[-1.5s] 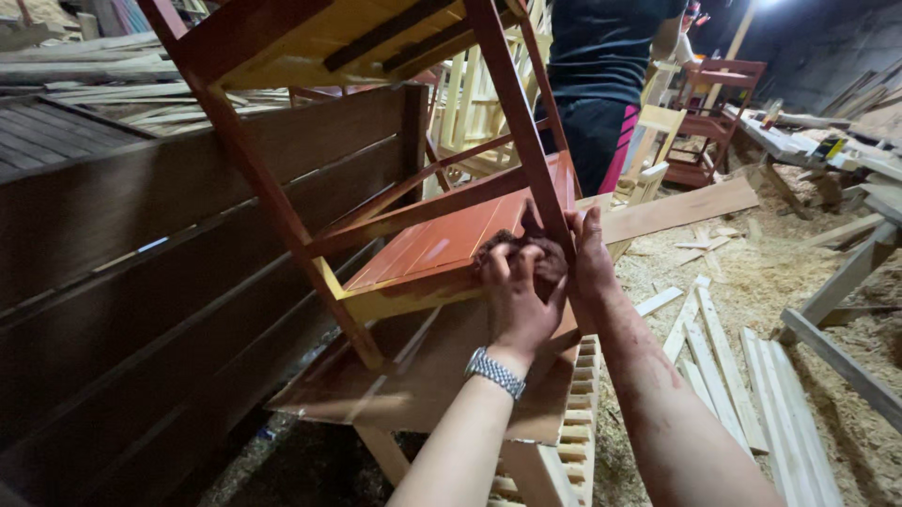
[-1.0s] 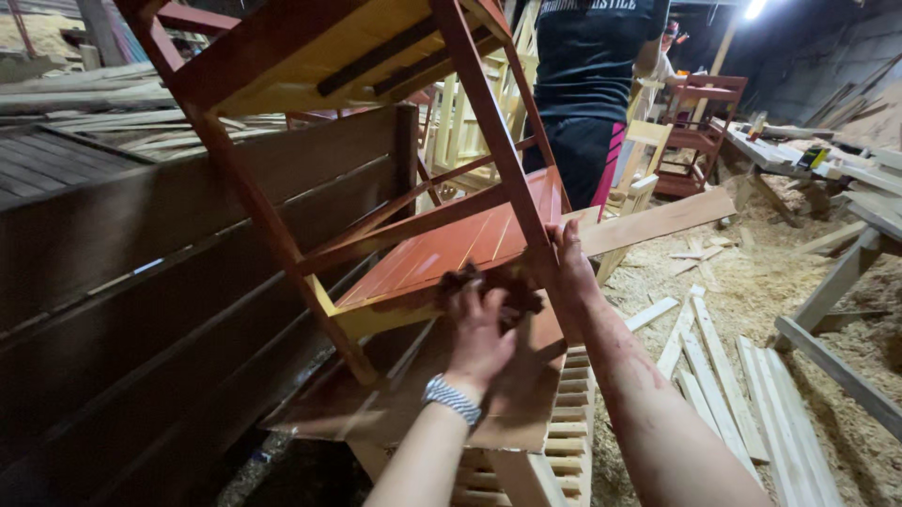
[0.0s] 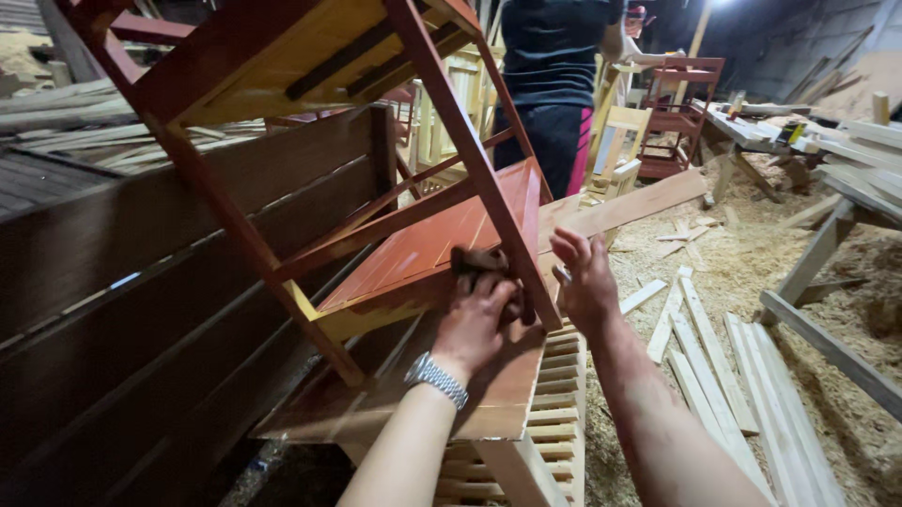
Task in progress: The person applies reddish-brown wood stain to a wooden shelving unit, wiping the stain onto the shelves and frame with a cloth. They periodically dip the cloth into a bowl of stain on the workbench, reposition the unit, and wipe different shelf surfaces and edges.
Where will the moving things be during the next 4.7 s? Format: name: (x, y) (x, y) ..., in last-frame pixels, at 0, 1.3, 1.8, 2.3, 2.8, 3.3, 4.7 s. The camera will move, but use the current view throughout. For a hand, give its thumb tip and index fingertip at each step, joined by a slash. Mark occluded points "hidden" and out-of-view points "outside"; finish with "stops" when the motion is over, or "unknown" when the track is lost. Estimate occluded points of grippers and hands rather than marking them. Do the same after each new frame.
dark stain-soaked cloth: (489, 275) (538, 296) (647, 302) (527, 300) (512, 254) (600, 320) (521, 316)
left hand: (496, 328)/(506, 292) (426, 294)/(457, 297) (505, 320)/(506, 303) (516, 299)/(538, 291) (451, 324)/(466, 303) (444, 327)/(460, 314) (529, 303)/(530, 299)
right hand: (579, 245)/(554, 238) (551, 314)/(517, 278) (624, 258)/(620, 239) (519, 332)/(527, 257) (524, 271)/(505, 239) (596, 329)/(586, 300) (561, 317)/(541, 277)

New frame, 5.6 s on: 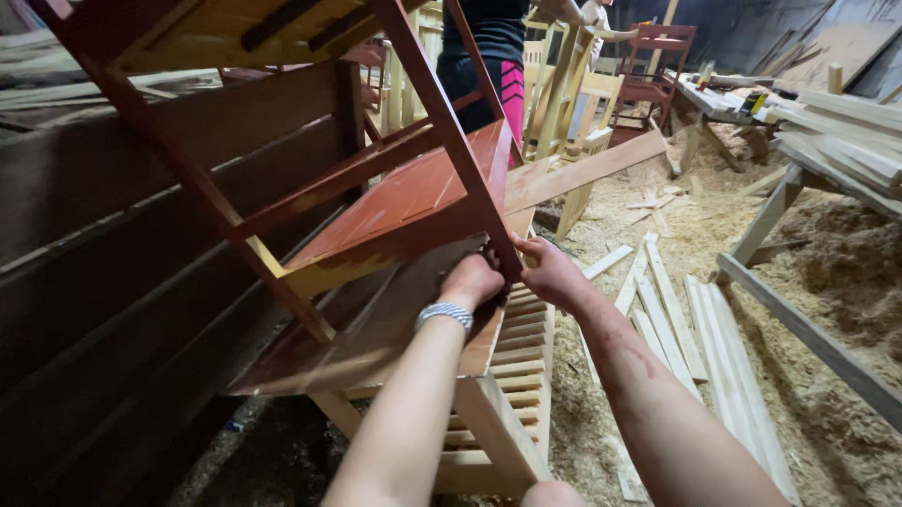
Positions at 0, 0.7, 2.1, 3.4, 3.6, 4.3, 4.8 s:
dark stain-soaked cloth: (489, 268) (418, 232) (394, 243) (297, 309) (301, 303) (316, 191) (275, 245)
left hand: (503, 276)/(493, 272) (439, 228)/(415, 220) (413, 283)/(395, 237) (346, 283)/(314, 270) (340, 288)/(315, 269) (359, 222)/(340, 182) (328, 245)/(311, 236)
right hand: (522, 274)/(510, 235) (494, 228)/(486, 196) (456, 246)/(451, 212) (449, 248)/(450, 207) (450, 247)/(450, 207) (450, 258)/(450, 215) (443, 262)/(443, 217)

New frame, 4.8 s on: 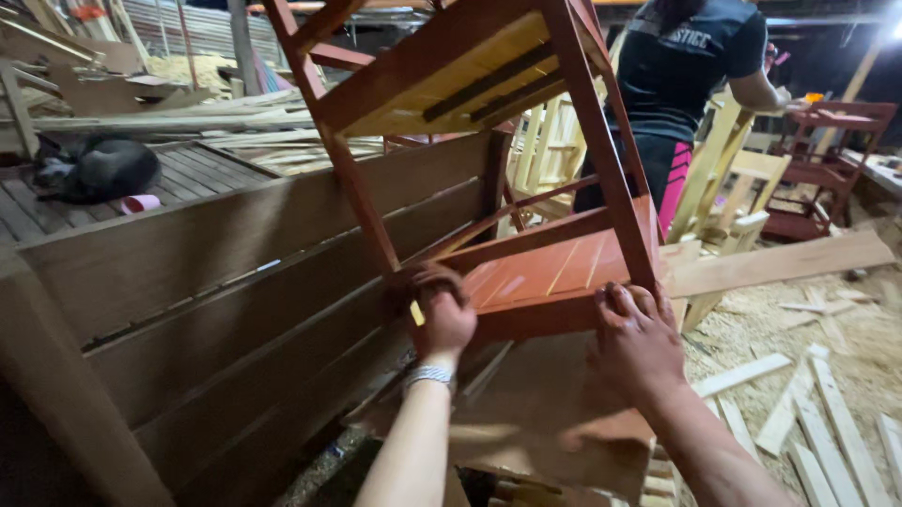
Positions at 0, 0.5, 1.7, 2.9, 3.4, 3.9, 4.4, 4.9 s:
dark stain-soaked cloth: (423, 289) (591, 257) (425, 308) (419, 320) (420, 335) (426, 333) (425, 334) (423, 320)
left hand: (470, 297)/(455, 286) (600, 283)/(610, 248) (433, 351)/(421, 326) (458, 326)/(419, 317) (446, 324)/(418, 317) (450, 311)/(432, 314) (446, 325)/(427, 326) (446, 325)/(419, 309)
right hand: (594, 339)/(601, 290) (594, 340)/(602, 312) (525, 347)/(526, 313) (519, 351)/(524, 321) (518, 354)/(523, 318) (521, 350)/(522, 315) stops

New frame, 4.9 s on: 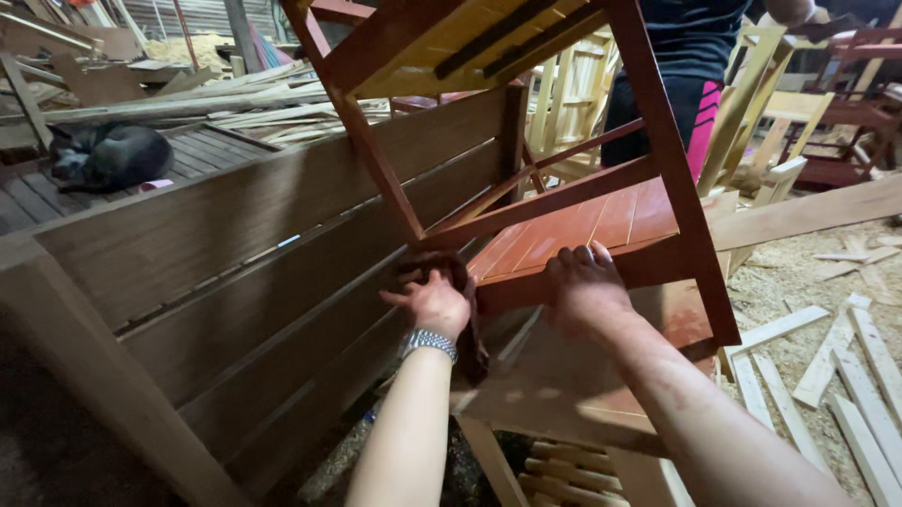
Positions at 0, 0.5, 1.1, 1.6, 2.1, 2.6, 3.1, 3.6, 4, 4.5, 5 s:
dark stain-soaked cloth: (448, 284) (445, 285) (454, 298) (440, 296) (453, 342) (445, 302) (464, 356) (451, 364) (465, 354) (441, 360) (444, 354)
left hand: (472, 288)/(443, 274) (481, 297)/(444, 285) (477, 275)/(467, 261) (477, 279)/(457, 288) (453, 297)/(439, 286) (480, 303)/(453, 285) (503, 381)/(490, 361) (526, 337)/(501, 322) (511, 367)/(495, 345) (514, 339)/(497, 336) (499, 355)/(481, 350)

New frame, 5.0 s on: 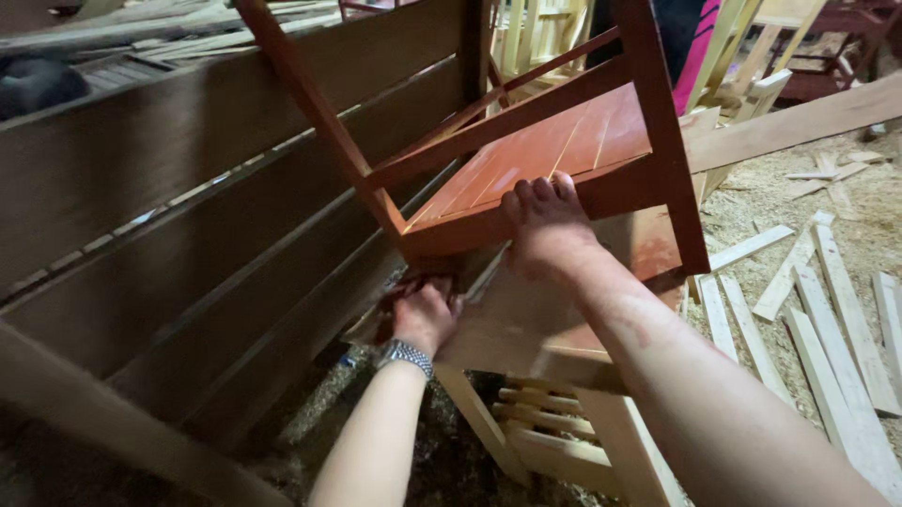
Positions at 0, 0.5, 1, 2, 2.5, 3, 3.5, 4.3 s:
dark stain-soaked cloth: (409, 296) (415, 285) (415, 285) (419, 296) (397, 302) (396, 307) stops
left hand: (465, 294)/(448, 290) (451, 299)/(432, 288) (447, 301)/(430, 274) (482, 303)/(462, 288) (358, 281)/(384, 265) (445, 287)/(416, 281) (457, 278)/(443, 286) (480, 276)/(461, 289)

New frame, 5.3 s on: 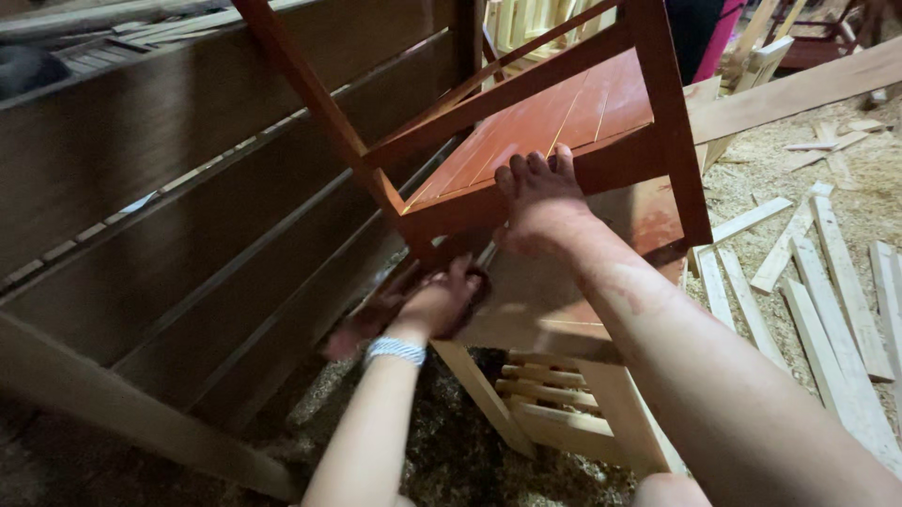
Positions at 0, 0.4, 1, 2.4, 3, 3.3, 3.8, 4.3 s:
dark stain-soaked cloth: (392, 307) (387, 309) (390, 302) (384, 262) (395, 230) (352, 174) (342, 117) (381, 121)
left hand: (474, 273)/(459, 248) (491, 278)/(459, 259) (464, 269)/(454, 255) (364, 239)/(373, 237) (344, 182)/(359, 182) (375, 147)/(338, 156) (381, 133)/(356, 131) (401, 112)/(384, 118)
right hand: (501, 236)/(505, 173) (504, 233)/(507, 173) (504, 225)/(510, 170) (509, 226)/(510, 170) (521, 222)/(513, 174) (514, 224)/(515, 178) stops

